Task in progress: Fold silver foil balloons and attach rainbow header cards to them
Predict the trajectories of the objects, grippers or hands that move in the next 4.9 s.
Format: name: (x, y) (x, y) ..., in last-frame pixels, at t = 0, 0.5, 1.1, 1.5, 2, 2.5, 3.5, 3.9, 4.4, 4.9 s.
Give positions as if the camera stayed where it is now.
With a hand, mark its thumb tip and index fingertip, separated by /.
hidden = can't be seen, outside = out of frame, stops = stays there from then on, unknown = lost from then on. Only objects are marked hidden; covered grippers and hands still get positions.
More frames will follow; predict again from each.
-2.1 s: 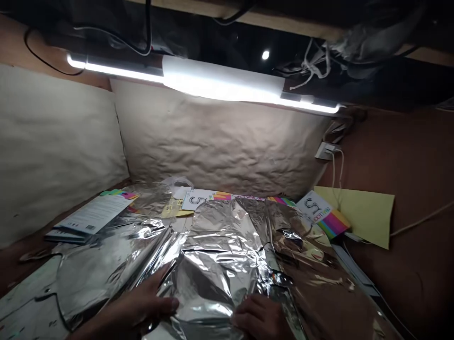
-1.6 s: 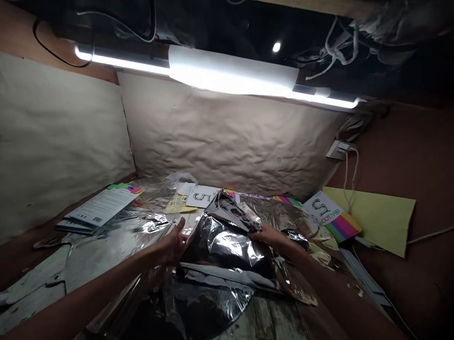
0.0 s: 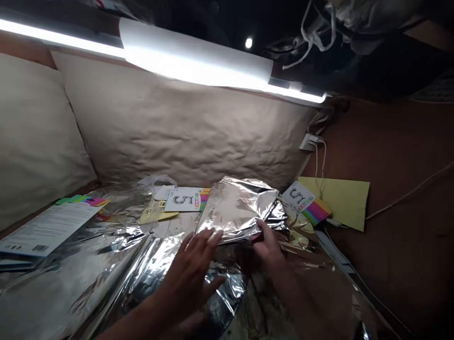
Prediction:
silver foil balloon: (238, 212) (208, 257) (205, 269) (196, 267) (206, 297) (210, 289) (215, 271) (213, 273) (199, 298) (197, 308)
left hand: (221, 271)/(222, 232) (192, 285)/(202, 280) (169, 315)/(177, 320) (167, 287)/(161, 297) outside/(192, 319) (171, 301)/(179, 295) (208, 280)/(209, 250) (207, 280)/(208, 249) (174, 295)/(165, 289) (176, 308)/(159, 309)
right hand: (254, 214)/(249, 221) outside/(248, 304) (240, 305)/(229, 304) (232, 278)/(229, 249) outside/(236, 319) (246, 279)/(253, 296) (230, 285)/(226, 257) (223, 294)/(222, 262) (226, 277)/(219, 254) (220, 269)/(221, 245)

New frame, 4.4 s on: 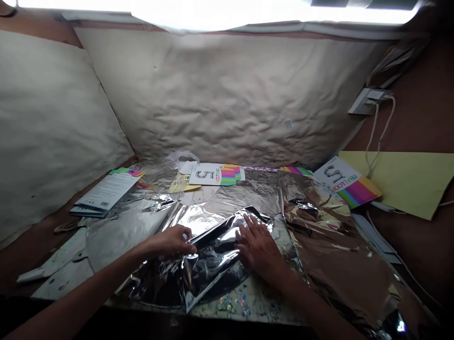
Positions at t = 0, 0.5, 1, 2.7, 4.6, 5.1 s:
silver foil balloon: (219, 255) (217, 262) (231, 249) (248, 245) (243, 243) (243, 243)
left hand: (198, 249)/(191, 244) (199, 259)/(186, 257) (211, 254)/(213, 237) (232, 244)/(234, 234) (174, 241)/(176, 217) (195, 216)/(192, 196)
right hand: (243, 242)/(237, 223) (238, 236)/(239, 215) (244, 266)/(232, 258) (263, 237)/(256, 244) unknown

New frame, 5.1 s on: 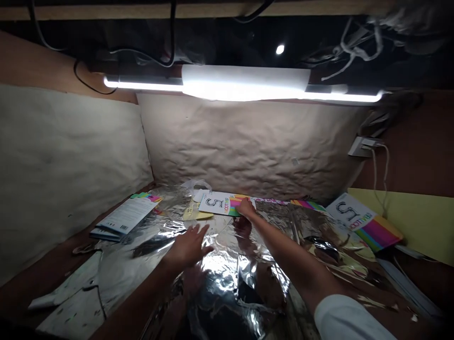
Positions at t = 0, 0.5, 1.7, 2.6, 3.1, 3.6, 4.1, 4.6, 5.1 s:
silver foil balloon: (261, 287) (261, 287) (261, 287) (261, 287) (261, 287) (261, 287) (257, 279) (276, 272) (270, 263)
white card sleeve with rainbow header: (223, 204) (222, 205) hidden (222, 224) (225, 223) (221, 236) (207, 239) (227, 259) (227, 258)
left hand: (209, 248)/(207, 226) (213, 247)/(213, 226) (215, 248)/(216, 227) (210, 221)/(207, 214) (210, 221)/(206, 210) (230, 261)/(233, 223) (213, 259)/(219, 222) (222, 294)/(234, 240) (226, 295)/(237, 238)

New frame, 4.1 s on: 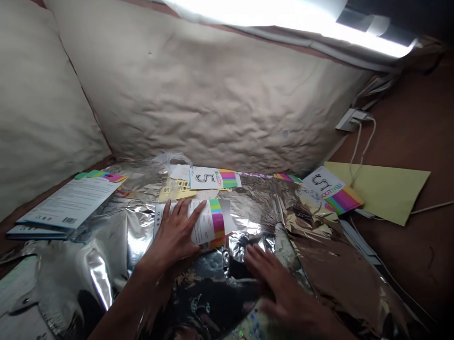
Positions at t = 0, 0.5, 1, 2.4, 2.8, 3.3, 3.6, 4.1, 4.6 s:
silver foil balloon: (248, 256) (269, 249) (263, 241) (259, 239) (255, 229) (255, 225) (255, 226) (259, 228) hidden
white card sleeve with rainbow header: (192, 225) (216, 243) (215, 242) (212, 242) (210, 229) (209, 225) (209, 224) (219, 226) (223, 231)
left hand: (200, 242)/(205, 203) (212, 276)/(223, 220) (218, 278)/(227, 219) (216, 269)/(223, 220) (217, 251)/(226, 213) (220, 242)/(226, 210) (220, 240)/(226, 209) (232, 249)/(237, 215) (240, 255)/(246, 223)
right hand: (255, 298)/(247, 255) (310, 284)/(299, 263) (277, 252)/(262, 242) (255, 247)/(244, 239) (270, 222)/(261, 215) (258, 223)/(252, 211) (260, 216)/(255, 210) (258, 216)/(247, 216) (245, 246)/(236, 244)

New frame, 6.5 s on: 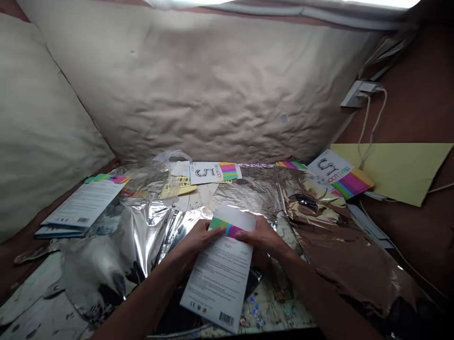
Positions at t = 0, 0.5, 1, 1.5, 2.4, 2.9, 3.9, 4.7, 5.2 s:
white card sleeve with rainbow header: (221, 269) (229, 261) (228, 252) (224, 256) (226, 279) (226, 279) (222, 283) (221, 287) (224, 268)
left hand: (229, 230)/(228, 235) (228, 238)/(229, 215) (231, 233)/(218, 200) (226, 233)/(223, 203) (229, 252)/(232, 240) (229, 253)/(231, 242) (229, 253)/(231, 242) (231, 255)/(232, 228) (233, 241)/(224, 204)
right hand: (237, 235)/(233, 218) (240, 222)/(239, 208) (242, 221)/(240, 220) (241, 230)/(230, 228) (238, 239)/(237, 232) (247, 234)/(241, 223) (242, 260)/(234, 239) (247, 277)/(239, 241) (253, 226)/(245, 236)

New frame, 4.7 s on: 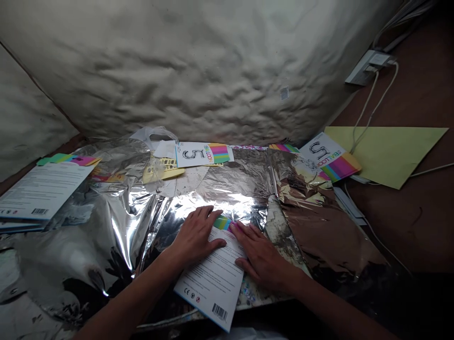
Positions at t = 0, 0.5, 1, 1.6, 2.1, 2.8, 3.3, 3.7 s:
white card sleeve with rainbow header: (213, 272) (216, 256) (205, 260) (199, 256) (199, 256) (201, 258) (147, 185) (29, 188)
left hand: (223, 241)/(224, 214) (226, 229)/(215, 190) (215, 213)/(214, 215) (210, 214)/(208, 210) (211, 213)/(210, 206) (208, 201)/(206, 208) (127, 186)/(126, 164) (70, 194)/(51, 174)
right hand: (238, 260)/(231, 227) (246, 212)/(238, 221) (221, 216)/(214, 213) (217, 209)/(206, 205) (213, 212)/(202, 204) (214, 203)/(215, 212) (231, 179)/(228, 169) (216, 201)/(217, 185)

